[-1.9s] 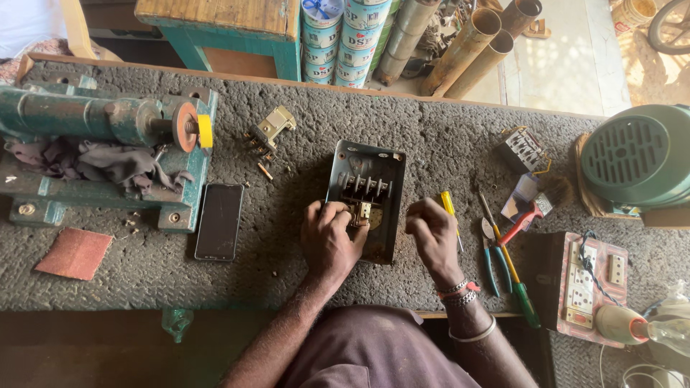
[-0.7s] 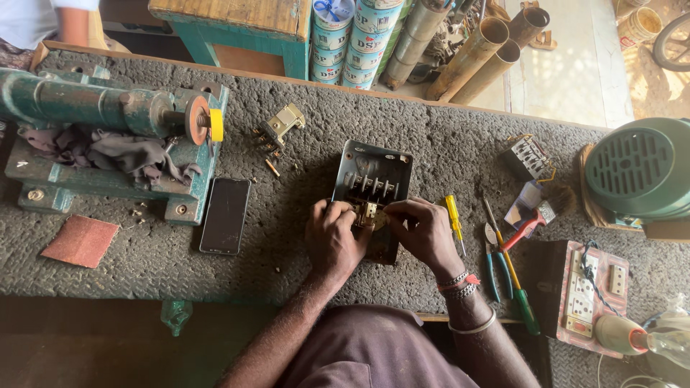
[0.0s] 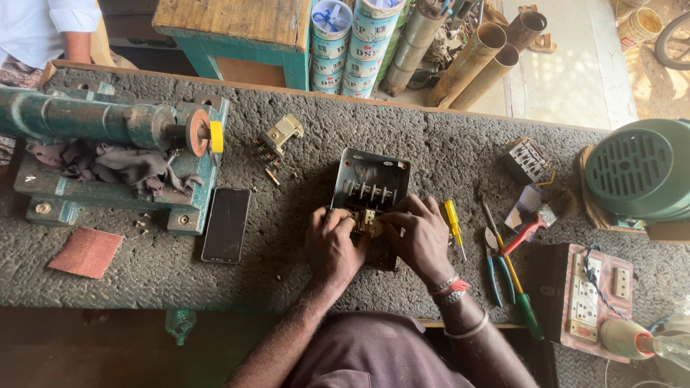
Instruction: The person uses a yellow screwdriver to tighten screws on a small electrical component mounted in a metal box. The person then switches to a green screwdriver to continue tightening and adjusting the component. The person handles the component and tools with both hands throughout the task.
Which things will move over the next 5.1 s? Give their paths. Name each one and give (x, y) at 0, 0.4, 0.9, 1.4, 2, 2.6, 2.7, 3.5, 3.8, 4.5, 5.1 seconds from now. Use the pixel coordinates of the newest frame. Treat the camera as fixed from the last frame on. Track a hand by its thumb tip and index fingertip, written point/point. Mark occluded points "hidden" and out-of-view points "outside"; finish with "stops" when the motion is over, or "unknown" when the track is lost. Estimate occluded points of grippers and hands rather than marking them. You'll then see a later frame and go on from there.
small yellow screwdriver: (454, 225) (454, 225) (454, 225) (454, 225) (454, 225) (454, 225) (454, 225) (452, 213) (471, 205) (404, 240) (403, 242)
right hand: (385, 226)/(384, 219) (382, 226)/(381, 221) (385, 225)/(381, 222) (382, 224)/(379, 221) (381, 227)/(380, 222) (380, 225)/(380, 215) (379, 225)/(380, 214) (447, 215)/(456, 208) (470, 207)/(478, 199) (398, 243)/(409, 233) (398, 245)/(409, 235)

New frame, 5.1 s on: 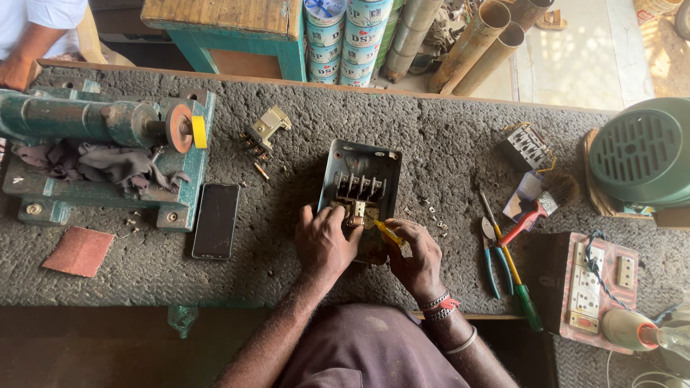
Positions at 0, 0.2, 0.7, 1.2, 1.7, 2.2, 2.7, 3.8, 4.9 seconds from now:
small yellow screwdriver: (390, 234) (390, 235) (388, 233) (387, 224) (389, 228) (388, 227) (387, 226) (383, 214) (382, 211)
right hand: (387, 237)/(396, 227) (387, 239)/(396, 229) (386, 239)/(395, 230) (386, 229)/(398, 220) (386, 233)/(394, 223) (386, 232)/(394, 223) (385, 231)/(394, 221) (381, 218)/(386, 201) (384, 216)/(385, 194)

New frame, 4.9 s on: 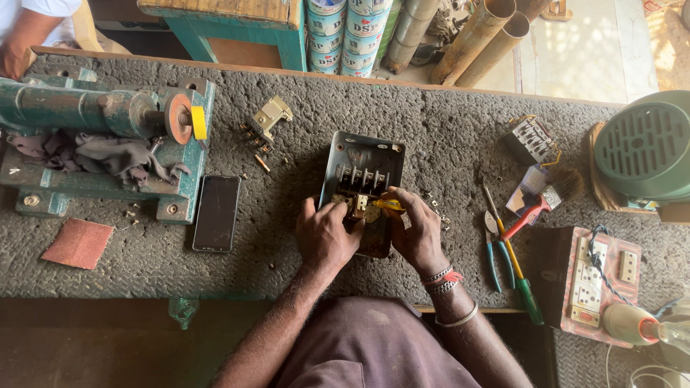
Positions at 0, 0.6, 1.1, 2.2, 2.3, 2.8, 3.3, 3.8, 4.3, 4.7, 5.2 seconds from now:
small yellow screwdriver: (388, 205) (389, 203) (383, 202) (380, 199) (380, 198) (380, 196) (380, 196) (377, 198) (380, 193) (380, 194) (374, 197)
right hand: (389, 210)/(391, 188) (391, 209)/(392, 186) (380, 209)/(390, 191) (381, 205)/(387, 185) stops

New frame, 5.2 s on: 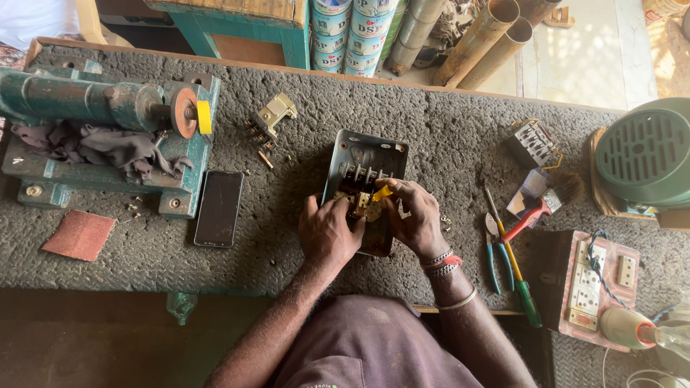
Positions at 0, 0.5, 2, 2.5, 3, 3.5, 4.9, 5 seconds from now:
small yellow screwdriver: (381, 194) (381, 195) (426, 250) stops
long green-handled screwdriver: (513, 261) (513, 261) (513, 261) (523, 257) (545, 275) (591, 290) (486, 284) (483, 286)
small cream and brass electrical component: (363, 203) (362, 204) (365, 198) (381, 207) stops
left hand: (362, 222)/(344, 210) (362, 222)/(343, 212) (347, 219)/(332, 213) (338, 214)/(333, 179) (375, 205)/(371, 212) (385, 203)/(383, 197) (372, 201)/(373, 196) (372, 201)/(372, 199)
right hand: (383, 200)/(390, 181) (381, 201)/(394, 184) (442, 236)/(447, 211) (524, 301)/(536, 282) (560, 321)/(568, 300) (616, 357)/(630, 330) (522, 318)/(539, 301) (513, 321)/(530, 304)

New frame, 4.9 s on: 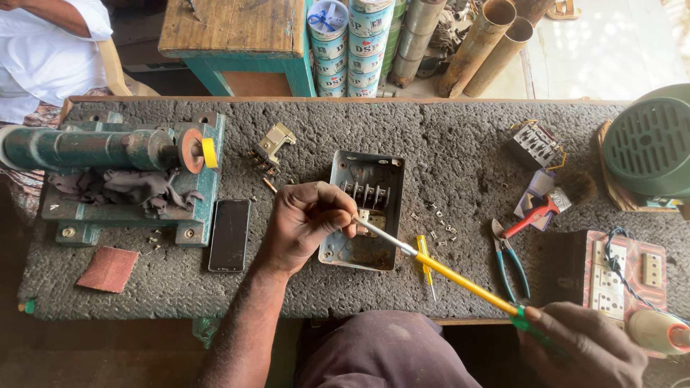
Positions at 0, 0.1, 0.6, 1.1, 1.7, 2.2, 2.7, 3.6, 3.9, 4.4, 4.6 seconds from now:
long green-handled screwdriver: (474, 290) (472, 292) (501, 257) (482, 250) (436, 239) (434, 230) (414, 218) (382, 214) stops
left hand: (349, 217)/(352, 212) (348, 217)/(350, 215) (369, 221)/(372, 215) (380, 221)/(379, 217) (369, 254)/(359, 230) (363, 247)/(359, 231) (382, 231)/(389, 215) (384, 217)/(389, 207) (395, 222)/(384, 211) (395, 223)/(397, 207) (398, 218)/(390, 208)
right hand: (522, 323)/(534, 305) (513, 327)/(526, 309) (592, 292)/(596, 284) (526, 259)/(588, 262) (451, 250)/(495, 241) (442, 239)/(488, 225) (418, 224)/(455, 196) (414, 222)/(394, 191) (400, 223)/(408, 188) (404, 224)/(444, 201) (403, 228)/(440, 198)

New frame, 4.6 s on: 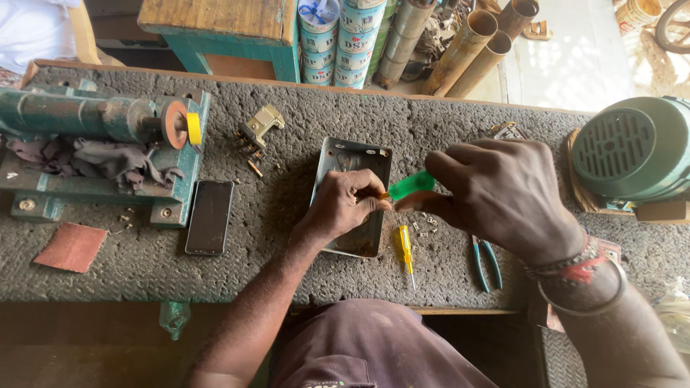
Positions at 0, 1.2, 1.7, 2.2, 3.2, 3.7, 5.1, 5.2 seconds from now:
long green-handled screwdriver: (387, 195) (372, 196) (370, 204) (375, 196) (397, 179) stops
open metal switch box: (351, 197) (351, 197) (351, 197) (346, 197) (367, 199) stops
left hand: (391, 205)/(383, 196) (384, 198)/(384, 191) (385, 207)/(383, 199) (368, 189)/(366, 177) (349, 202)/(348, 162) (337, 187)/(344, 170) stops
right hand: (405, 207)/(441, 180) (392, 212)/(406, 172) (405, 193)/(395, 181) (400, 192)/(414, 168) (424, 170)/(442, 142) (429, 167)/(452, 145) (423, 173)/(445, 148) (422, 173)/(444, 147)

